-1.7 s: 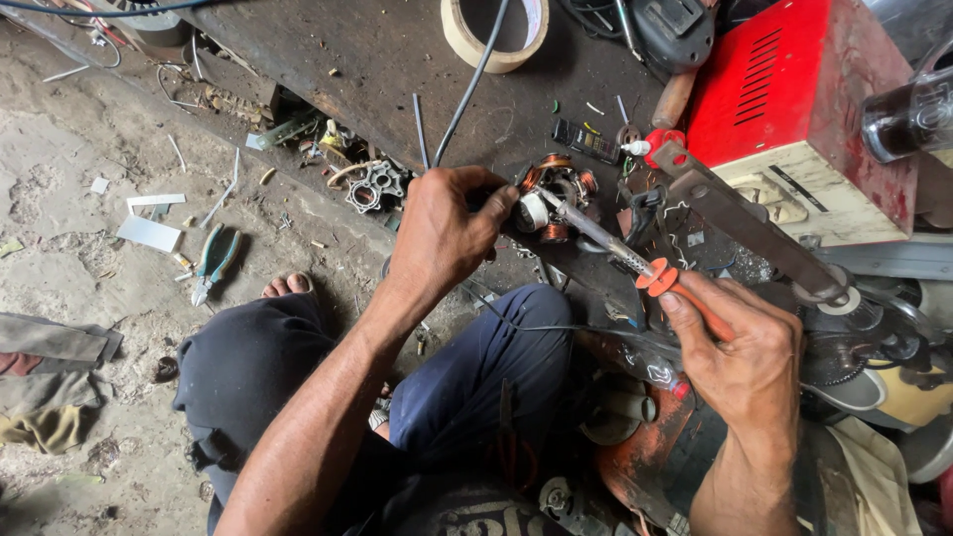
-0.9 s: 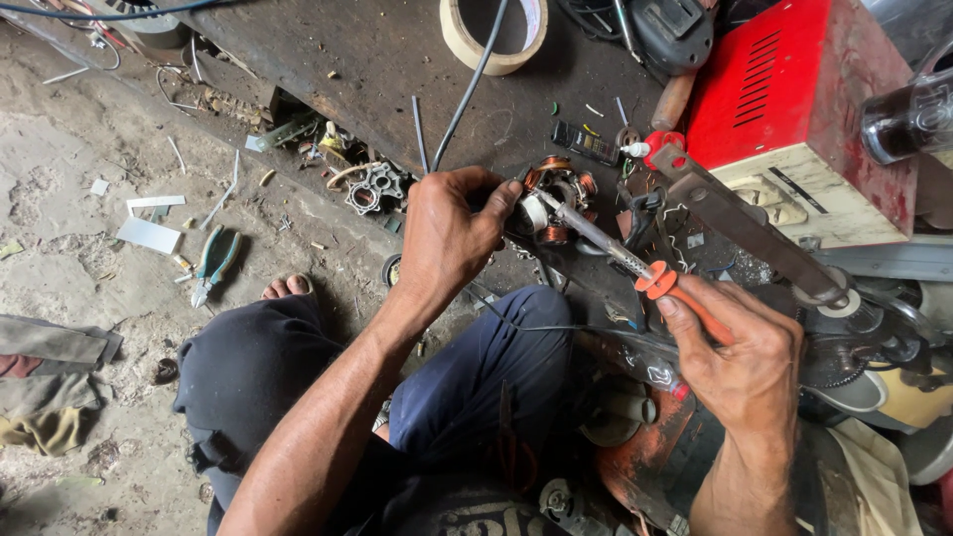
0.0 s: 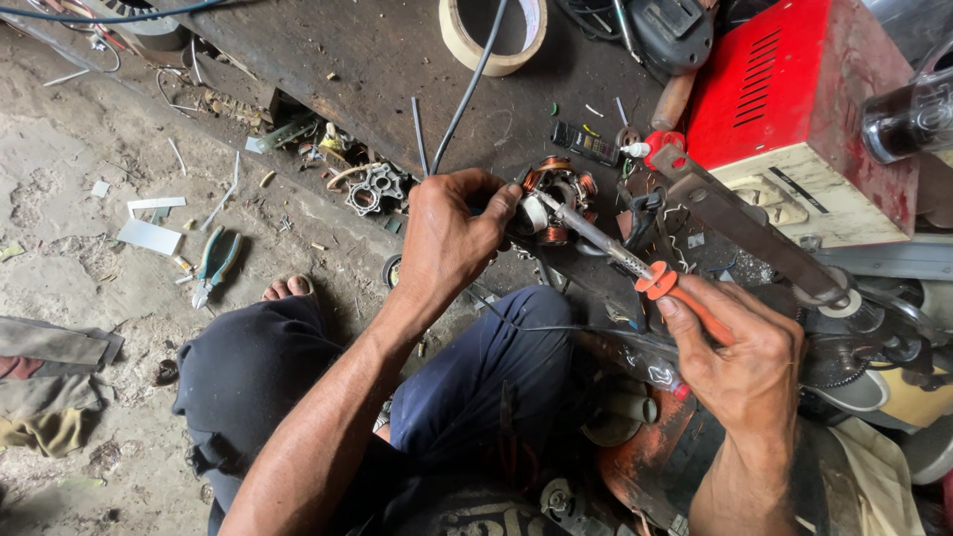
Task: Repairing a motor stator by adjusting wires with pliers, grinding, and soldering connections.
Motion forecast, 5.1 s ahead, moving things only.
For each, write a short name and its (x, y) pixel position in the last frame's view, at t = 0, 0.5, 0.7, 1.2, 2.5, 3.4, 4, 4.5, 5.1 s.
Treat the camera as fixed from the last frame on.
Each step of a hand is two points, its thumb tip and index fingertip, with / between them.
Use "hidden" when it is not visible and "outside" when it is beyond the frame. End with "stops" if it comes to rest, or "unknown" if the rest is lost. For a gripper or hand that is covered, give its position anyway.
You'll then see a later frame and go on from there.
blue solder wire spool: (476, 205) (476, 205) (476, 206) (474, 210) (472, 211) (452, 222) (392, 207) (361, 186) (361, 190)
left hand: (511, 194)/(511, 199) (511, 193)/(512, 202) (511, 193)/(513, 203) (507, 193)/(511, 202) (506, 199)/(511, 209) (480, 193)/(469, 159) (388, 149)/(385, 129) (344, 132)/(363, 128) (367, 157)/(376, 142)

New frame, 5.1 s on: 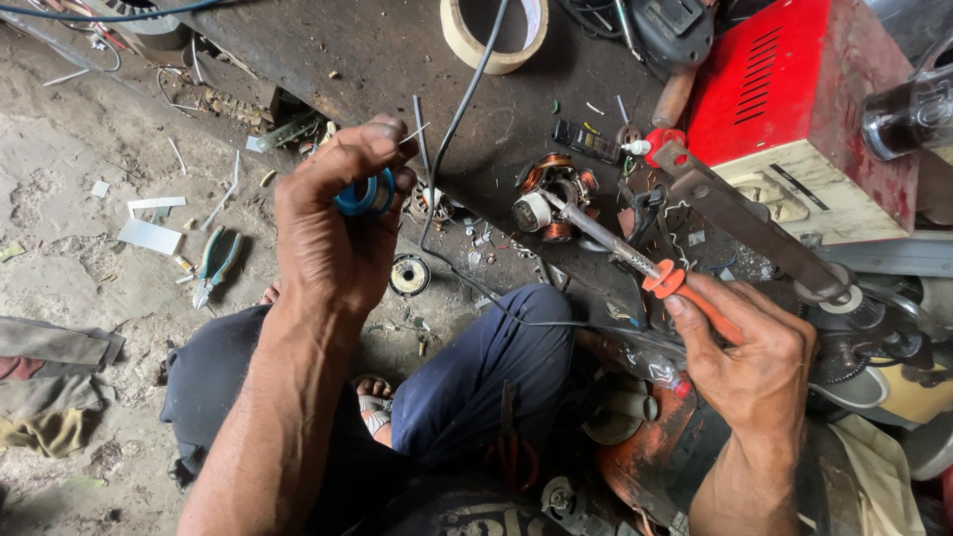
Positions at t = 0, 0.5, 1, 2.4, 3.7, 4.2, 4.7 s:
orange-handled soldering iron: (664, 280) (653, 316) (655, 303) (649, 292) stops
blue solder wire spool: (365, 192) (480, 302) (518, 334) (454, 227) (465, 225) (470, 223) (476, 223)
left hand: (371, 159)/(380, 144) (514, 301)/(521, 288) (545, 350)/(550, 334) (483, 205)/(479, 207) (490, 205)/(486, 205) (493, 204)/(486, 204) (498, 206)/(494, 202)
right hand: (678, 303)/(693, 276) (655, 349)/(640, 326) (616, 325)/(617, 342) (660, 320)/(668, 291) stops

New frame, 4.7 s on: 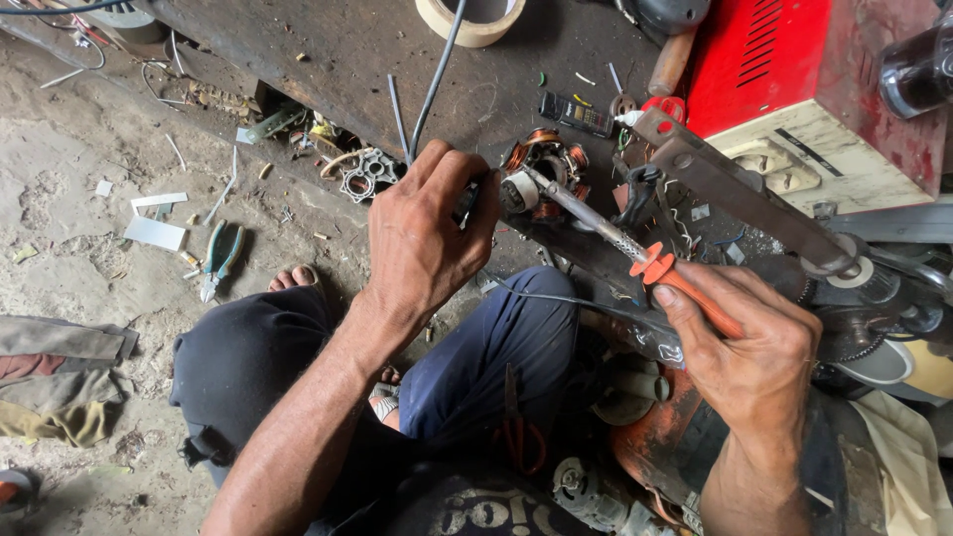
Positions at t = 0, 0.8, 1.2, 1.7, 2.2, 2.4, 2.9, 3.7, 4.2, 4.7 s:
blue solder wire spool: (468, 203) (476, 199) (479, 194) (477, 192) (448, 186) (440, 180) (436, 184) (455, 188) (451, 187) (445, 188)
left hand: (490, 183)/(485, 179) (497, 178)/(489, 178) (500, 173)/(492, 176) (499, 174)/(492, 173) (481, 159)/(470, 164) (476, 155)/(466, 160) (481, 157)/(466, 184) (493, 175)/(490, 185) (486, 173)/(486, 184) (483, 173)/(483, 186)

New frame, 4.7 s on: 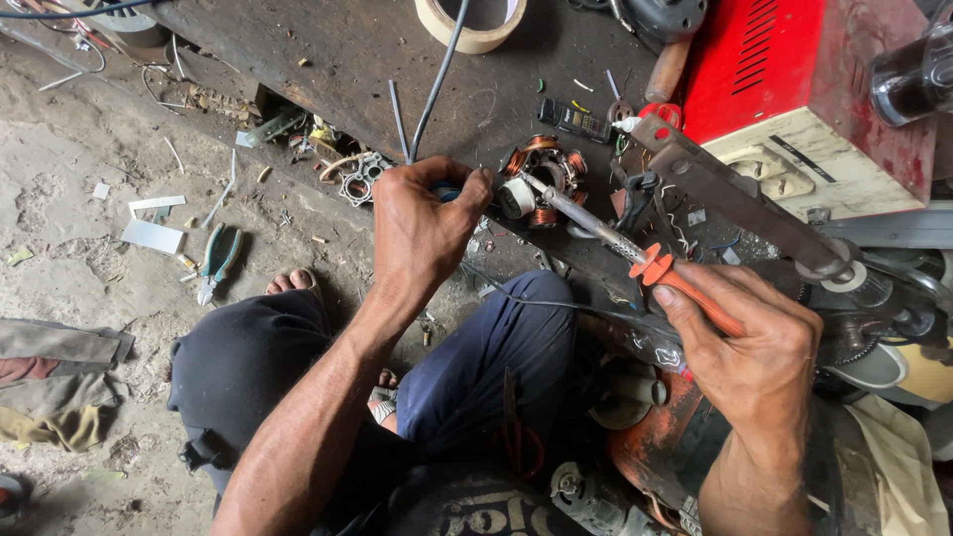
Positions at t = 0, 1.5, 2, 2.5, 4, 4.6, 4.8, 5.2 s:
blue solder wire spool: (445, 192) (445, 203) (494, 253) (498, 253) (460, 212) stops
left hand: (483, 178)/(483, 191) (488, 193)/(492, 208) (517, 241)/(518, 242) (517, 245)/(519, 240) (493, 189)/(488, 188) (492, 190)/(489, 189) (495, 189)/(491, 189) (517, 225)/(531, 206)

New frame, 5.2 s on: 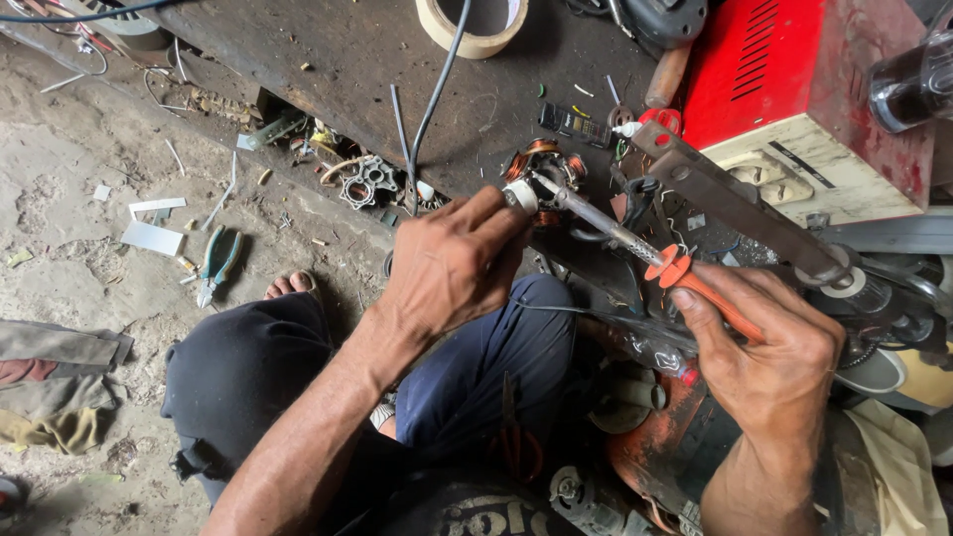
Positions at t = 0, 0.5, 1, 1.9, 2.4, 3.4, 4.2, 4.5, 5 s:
left hand: (517, 227)/(532, 207) (514, 234)/(526, 212) (506, 204)/(504, 204) (503, 203)/(499, 207) (503, 200)/(499, 206) (491, 191)/(494, 197) (482, 198)/(488, 200) stops

